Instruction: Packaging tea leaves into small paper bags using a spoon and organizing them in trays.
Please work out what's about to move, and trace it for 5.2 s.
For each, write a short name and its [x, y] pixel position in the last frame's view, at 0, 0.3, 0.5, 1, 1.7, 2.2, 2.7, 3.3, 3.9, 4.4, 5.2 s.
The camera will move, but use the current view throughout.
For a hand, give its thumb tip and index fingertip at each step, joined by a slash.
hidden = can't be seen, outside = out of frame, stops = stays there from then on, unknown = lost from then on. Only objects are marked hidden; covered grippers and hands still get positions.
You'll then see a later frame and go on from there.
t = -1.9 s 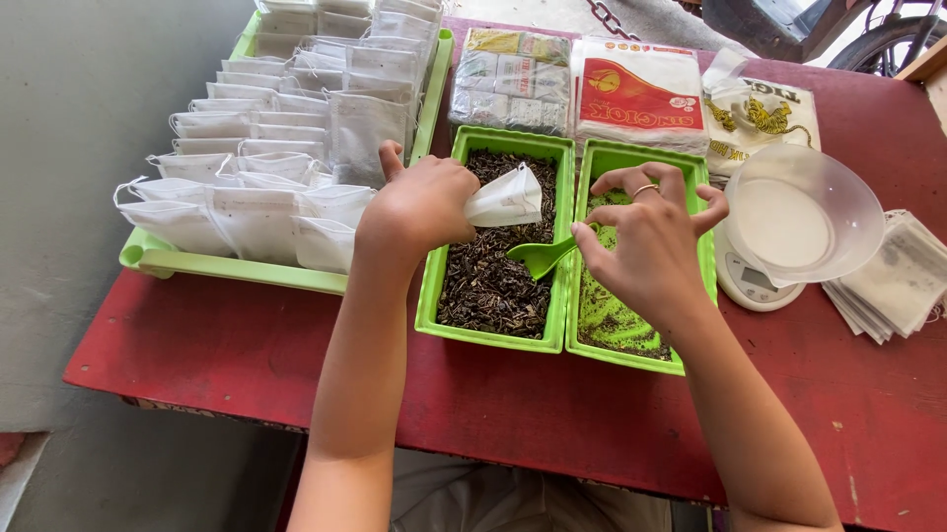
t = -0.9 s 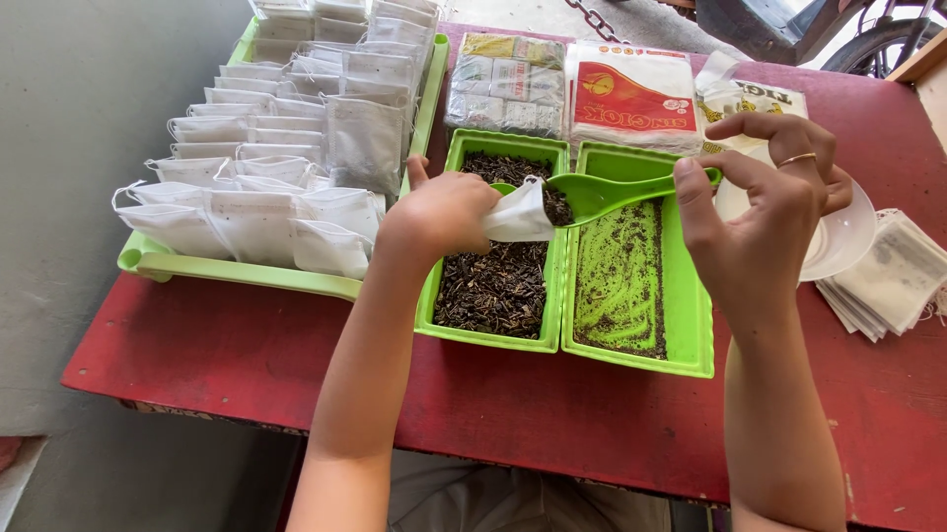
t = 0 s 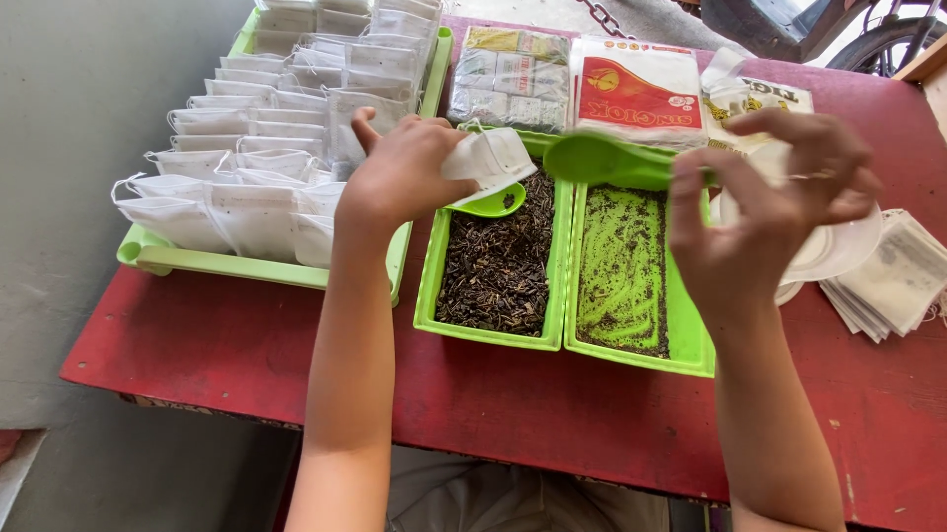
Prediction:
green plastic spoon: [629, 164] [537, 223] [532, 237] [551, 249] [617, 197] [597, 167] [550, 211] [528, 242] [623, 189] [612, 169] [544, 245]
white drawstring tea bag: [488, 163] [488, 169] [490, 174] [492, 180] [487, 199] [512, 220] [475, 193] [484, 193] [489, 204] [519, 222] [482, 183]
left hand: [479, 183]/[467, 157] [473, 189]/[458, 177] [474, 192]/[460, 184] [473, 198]/[461, 187] [454, 209]/[449, 215] [501, 235]/[465, 229] [460, 204]/[436, 211] [465, 204]/[449, 206] [457, 210]/[455, 216] [519, 235]/[479, 234] [477, 196]/[453, 194]
right hand: [686, 155]/[689, 169] [550, 222]/[568, 230] [539, 240]/[562, 251] [566, 228]/[576, 232] [686, 165]/[686, 167] [660, 193]/[660, 182] [566, 209]/[583, 220] [537, 238]/[556, 242] [685, 165]/[685, 165] [677, 170]/[674, 168] [585, 217]/[593, 222]

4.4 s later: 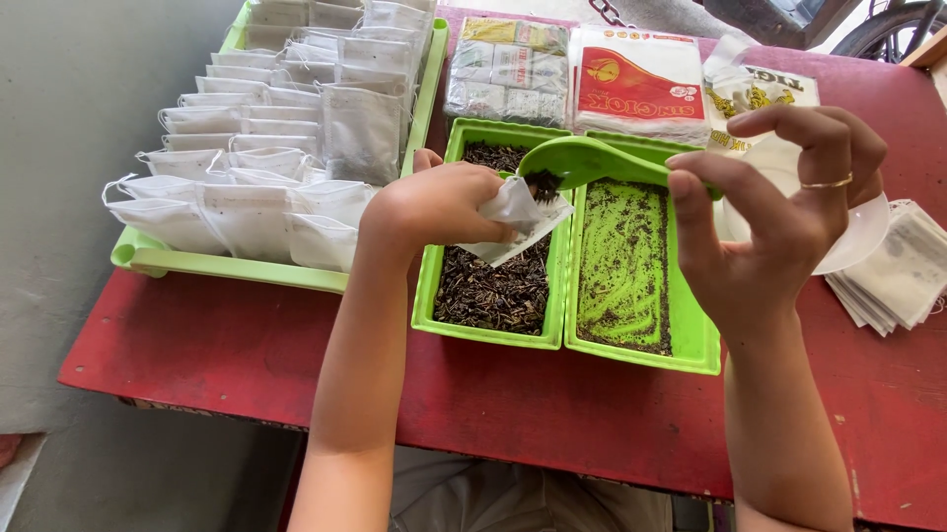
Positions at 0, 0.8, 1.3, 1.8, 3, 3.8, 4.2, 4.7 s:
green plastic spoon: [613, 163] [544, 241] [550, 250] stops
white drawstring tea bag: [518, 217] [480, 178] [565, 176] [626, 160] [634, 176] [645, 157] [609, 160] [638, 115]
left hand: [519, 230]/[477, 230] [475, 191]/[451, 189] [561, 194]/[544, 190] [586, 172]/[573, 182] [619, 208]/[615, 197] [620, 184]/[600, 141] [618, 228]/[613, 171] [592, 202]/[594, 191]
right hand: [681, 162]/[677, 160] [585, 211]/[594, 216] [586, 214]/[605, 186] [669, 162]/[671, 164] [633, 192]/[648, 168] [699, 156]/[699, 152] [668, 174]/[672, 156] [654, 186]/[658, 156]

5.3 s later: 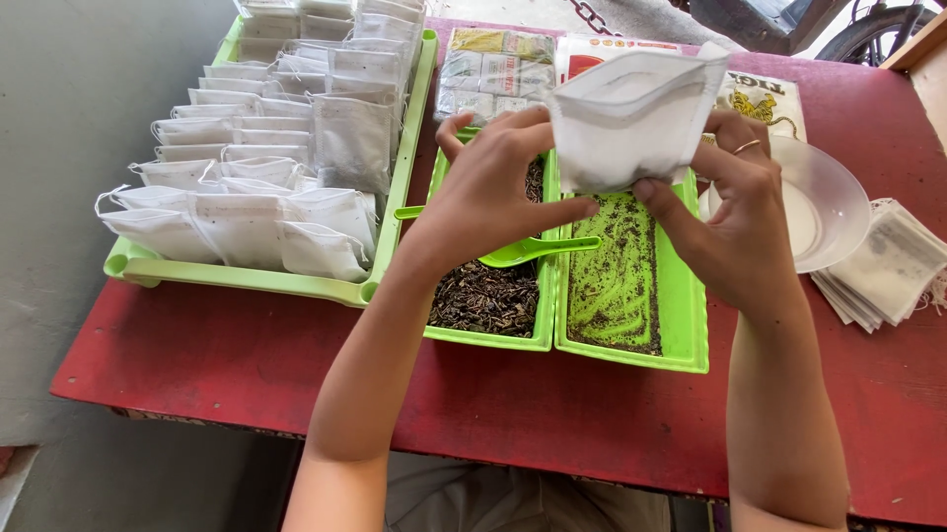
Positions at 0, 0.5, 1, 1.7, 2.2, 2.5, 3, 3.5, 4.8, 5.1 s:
white drawstring tea bag: [627, 123] [630, 127] [673, 131] [657, 135] [626, 142] [631, 159] [650, 144] [661, 182] [615, 203] [614, 210]
left hand: [598, 214]/[587, 160] [617, 232]/[579, 212] [606, 209]/[607, 211] [619, 234]/[600, 193] [602, 217]/[578, 208] [621, 216]/[586, 212] [621, 222]/[594, 198] [622, 237]/[614, 226] [605, 187]/[595, 185] [605, 190]/[597, 185]
right hand: [637, 180]/[645, 161] [627, 195]/[633, 178] [623, 203]/[648, 196] [619, 210]/[636, 195] [626, 213]/[623, 182] [627, 190]/[628, 176] [643, 185]/[648, 157] [616, 210]/[621, 185] [618, 202]/[621, 172] [618, 200]/[635, 178]

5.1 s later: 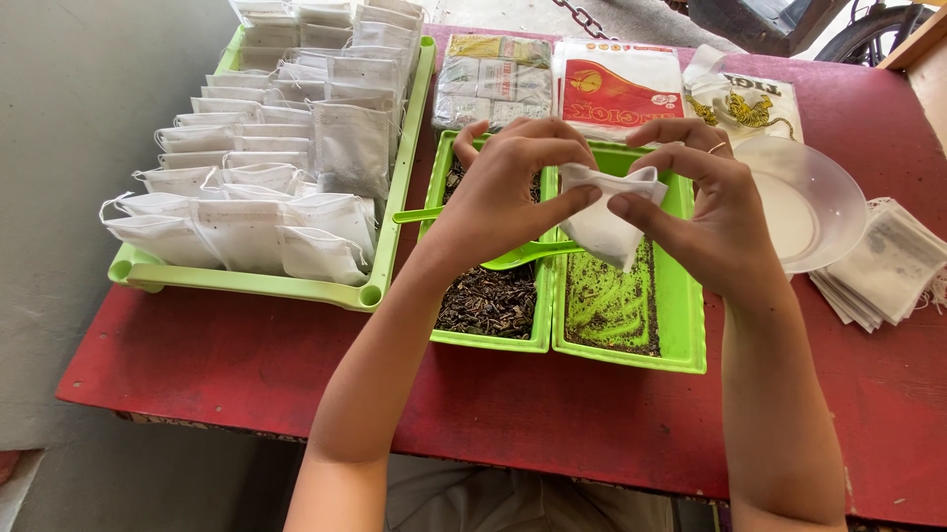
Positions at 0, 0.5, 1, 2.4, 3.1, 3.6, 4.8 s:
white drawstring tea bag: [608, 211] [600, 215] [613, 206] [596, 220] [597, 216] [581, 180] [569, 178]
left hand: [599, 191]/[591, 187] [609, 196]/[598, 187] [582, 146]/[570, 140] [598, 200]/[574, 187] [619, 279]/[619, 160] [559, 236]/[526, 223] [539, 227]/[520, 201]
right hand: [611, 201]/[628, 179] [622, 192]/[628, 176] [623, 194]/[653, 184] [618, 193]/[641, 193] [641, 192]/[653, 172] [606, 214]/[608, 154] [547, 225]/[570, 218]

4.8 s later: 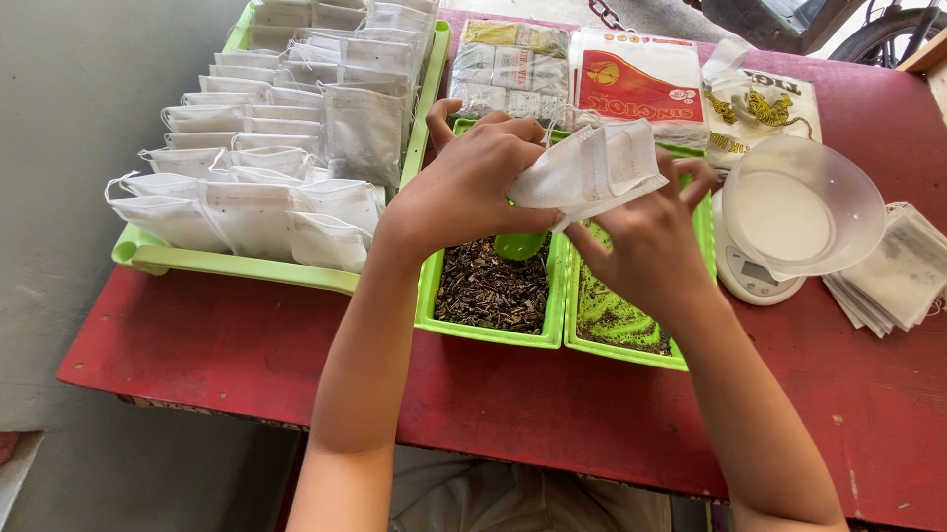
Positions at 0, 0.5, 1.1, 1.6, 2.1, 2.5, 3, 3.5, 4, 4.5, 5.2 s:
green plastic spoon: [533, 244] [545, 248] [557, 245] [621, 209] [679, 170] [670, 161] [682, 128] [537, 224] [542, 241] [605, 212] [673, 161]
white drawstring tea bag: [589, 171] [587, 169] [579, 167] [514, 164] [537, 203] [560, 209] [543, 193] [501, 168] [505, 170] [501, 172] [554, 219]
left hand: [556, 220]/[538, 193] [556, 219]/[532, 194] [555, 217]/[529, 191] [488, 209]/[464, 199] [500, 234]/[471, 226] [540, 250]/[501, 234] [532, 233]/[483, 227] [481, 210]/[454, 192] [488, 210]/[456, 196] [487, 208]/[451, 199] [534, 256]/[493, 237]
right hand: [562, 219]/[586, 212] [565, 232]/[576, 226] [596, 211]/[608, 219] [681, 169]/[677, 176] [767, 133]/[754, 155] [751, 148]/[726, 141] [777, 159]/[762, 138] [549, 221]/[562, 216] [559, 219]/[568, 225] [661, 175]/[665, 178] [766, 127]/[741, 139]

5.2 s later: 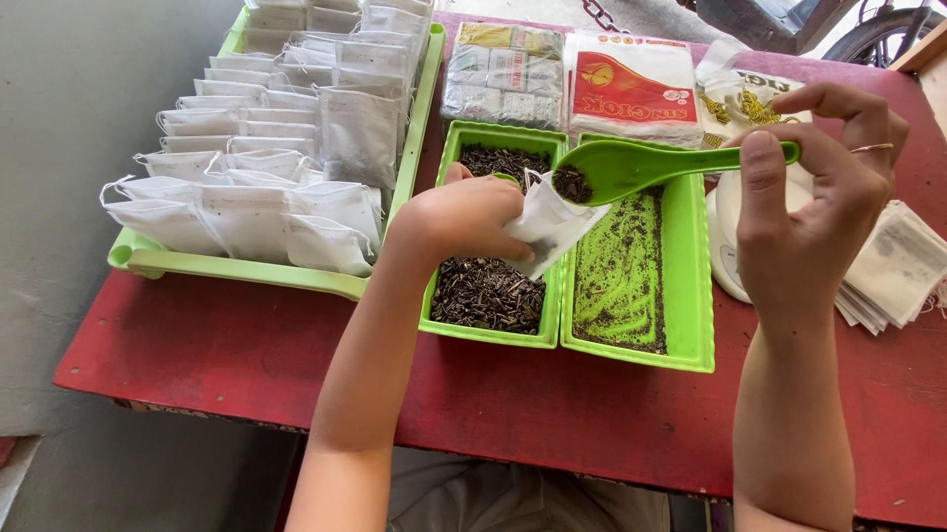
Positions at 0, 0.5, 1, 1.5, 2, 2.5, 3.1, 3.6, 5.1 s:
green plastic spoon: [666, 164] [659, 140] [540, 250] stops
white drawstring tea bag: [550, 222] [542, 199] [535, 158] [606, 154] [638, 170] [628, 137] [638, 172] [659, 150] [682, 165]
left hand: [530, 259]/[489, 240] [531, 239]/[482, 232] [525, 209]/[494, 193] [608, 208]/[576, 190] [601, 216]/[599, 205] [618, 223]/[590, 205] [614, 238]/[608, 213] [623, 191]/[609, 194] [627, 194]/[625, 201]
right hand: [757, 130]/[733, 142] [745, 164]/[729, 137] [573, 222]/[579, 228] [623, 210]/[632, 173] [633, 194]/[641, 168] [650, 177]/[657, 163] [603, 203]/[609, 177] [629, 170]/[635, 165] [628, 197]/[647, 140]

